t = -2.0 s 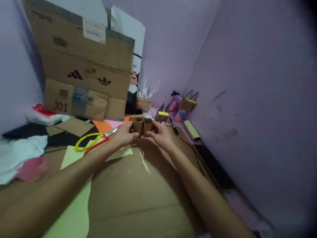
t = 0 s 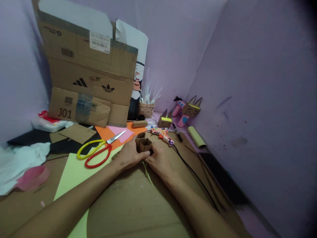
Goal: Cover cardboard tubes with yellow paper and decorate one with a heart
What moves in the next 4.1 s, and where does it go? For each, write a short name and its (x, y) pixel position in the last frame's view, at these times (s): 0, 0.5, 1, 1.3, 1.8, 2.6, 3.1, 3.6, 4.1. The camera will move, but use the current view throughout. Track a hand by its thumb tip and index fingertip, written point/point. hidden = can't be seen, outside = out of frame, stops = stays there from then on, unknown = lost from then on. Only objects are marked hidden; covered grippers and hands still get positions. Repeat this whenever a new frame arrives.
short brown cardboard tube: (141, 139) (140, 141) (143, 141) (143, 141) (142, 139) (147, 142) (147, 142) (145, 139) (148, 142)
left hand: (148, 153)/(146, 142) (146, 150)/(149, 144) (147, 153)/(150, 142) (146, 153)/(148, 146) (145, 151)/(145, 144) (148, 154)/(151, 145) (148, 153)/(151, 143) (150, 149)/(150, 141) (152, 153)/(153, 146)
right hand: (144, 154)/(143, 151) (144, 153)/(143, 143) (143, 156)/(144, 144) (143, 156)/(144, 145) (147, 147)/(151, 140) (151, 152)/(149, 149) (149, 150)/(154, 153) (146, 147)/(151, 134) (148, 153)/(146, 143)

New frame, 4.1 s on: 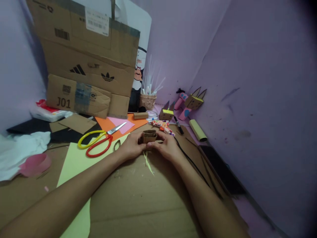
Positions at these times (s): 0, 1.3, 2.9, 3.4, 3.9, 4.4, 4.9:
short brown cardboard tube: (149, 134) (151, 145) (157, 136) (155, 149) (163, 144) (136, 156) (131, 145)
short brown cardboard tube: (149, 138) (152, 145) (156, 141) (159, 152) (167, 147) (139, 160) (144, 148)
left hand: (153, 144)/(154, 137) (153, 139)/(152, 141) (126, 130)/(126, 122) (96, 143)/(105, 137) (98, 143)/(104, 142) (130, 153)/(134, 153) (125, 143)/(124, 145)
right hand: (148, 144)/(147, 134) (149, 135)/(150, 141) (154, 137)/(153, 136) (161, 143)/(153, 144) (172, 137)/(160, 140) (136, 168)/(132, 159) (145, 152)/(143, 140)

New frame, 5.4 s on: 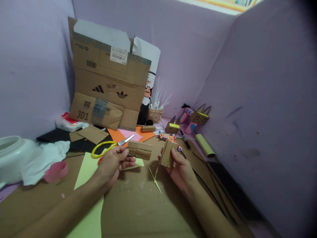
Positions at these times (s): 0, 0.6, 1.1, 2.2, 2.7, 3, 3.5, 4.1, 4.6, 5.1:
short brown cardboard tube: (140, 151) (146, 160) (163, 147) (160, 155) (161, 156) (161, 156) (162, 163) (162, 161) (162, 158) (170, 153)
short brown cardboard tube: (167, 154) (150, 171) (165, 151) (162, 156) (164, 157) (164, 157) (163, 162) (163, 160) (164, 159) (171, 157)
left hand: (129, 152)/(128, 151) (142, 160)/(143, 163) (159, 160)/(164, 148) (165, 163)/(165, 159) (165, 161)/(165, 162) (164, 159)/(164, 164) (162, 160)/(162, 162) (161, 159)/(161, 161) (164, 161)/(164, 157) (166, 164)/(168, 151)
right hand: (170, 149)/(167, 146) (150, 170)/(152, 159) (163, 153)/(161, 145) unknown

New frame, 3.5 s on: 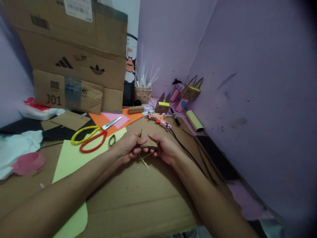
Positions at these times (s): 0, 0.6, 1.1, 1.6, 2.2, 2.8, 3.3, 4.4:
short brown cardboard tube: (148, 142) (147, 140) (147, 137) (154, 130) (152, 135) (147, 139) (150, 136) (147, 143)
short brown cardboard tube: (149, 141) (148, 139) (149, 137) (155, 135) (152, 139) (147, 143) (150, 140) (147, 146)
scissors with red and yellow handles: (100, 132) (100, 132) (100, 132) (100, 132) (105, 132) (110, 132) hidden hidden
left hand: (147, 139)/(147, 141) (146, 138)/(145, 140) (149, 140)/(149, 136) (150, 143)/(153, 129) unknown
right hand: (148, 135)/(144, 139) (148, 139)/(148, 140) (148, 138)/(147, 136) (149, 136)/(147, 131) (144, 141)/(142, 137) (140, 145)/(138, 142) (141, 146)/(138, 142) (144, 150)/(139, 154)

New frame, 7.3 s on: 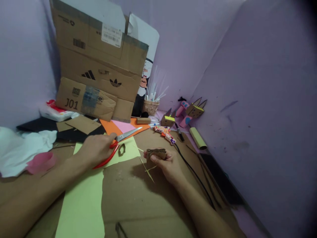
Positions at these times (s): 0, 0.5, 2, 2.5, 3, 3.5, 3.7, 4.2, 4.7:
short brown cardboard tube: (157, 153) (153, 151) (145, 151) (146, 151) (143, 149) (142, 149) (142, 149) (144, 145) (142, 148)
short brown cardboard tube: (156, 157) (153, 156) (155, 152) (157, 150) (152, 150) (152, 150) (153, 150) (155, 147) (153, 150)
scissors with red and yellow handles: (114, 141) hidden (101, 135) stops
right hand: (149, 158)/(146, 154) (147, 158)/(145, 150) (156, 159)/(147, 144) (154, 156)/(152, 145) (149, 159)/(147, 145) (149, 159)/(147, 150) (150, 158)/(147, 151) (152, 153)/(150, 143) (154, 149)/(149, 144)

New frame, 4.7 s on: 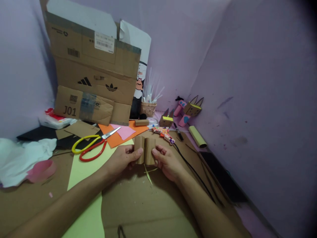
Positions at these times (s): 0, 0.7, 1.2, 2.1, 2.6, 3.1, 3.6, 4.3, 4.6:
short brown cardboard tube: (139, 150) (142, 149) (149, 148) (146, 153) (142, 147) (147, 149) (147, 155) (146, 152) (140, 158)
short brown cardboard tube: (150, 151) (152, 149) (151, 150) (155, 156) (150, 154) (154, 154) (153, 157) (153, 154) (143, 159)
left hand: (145, 149)/(143, 156) (146, 157)/(146, 148) (144, 160)/(147, 159) (148, 162)/(147, 152) (139, 153)/(142, 154) (144, 155)/(146, 158) (151, 166)/(150, 161) (147, 160)/(144, 164) (140, 151)/(142, 156)
right hand: (151, 150)/(147, 146) (153, 147)/(147, 142) (144, 156)/(146, 146) (149, 157)/(146, 150) (152, 150)/(149, 148) (155, 149)/(154, 146) (156, 150)/(155, 151) (148, 155)/(145, 155) (138, 161)/(137, 158)

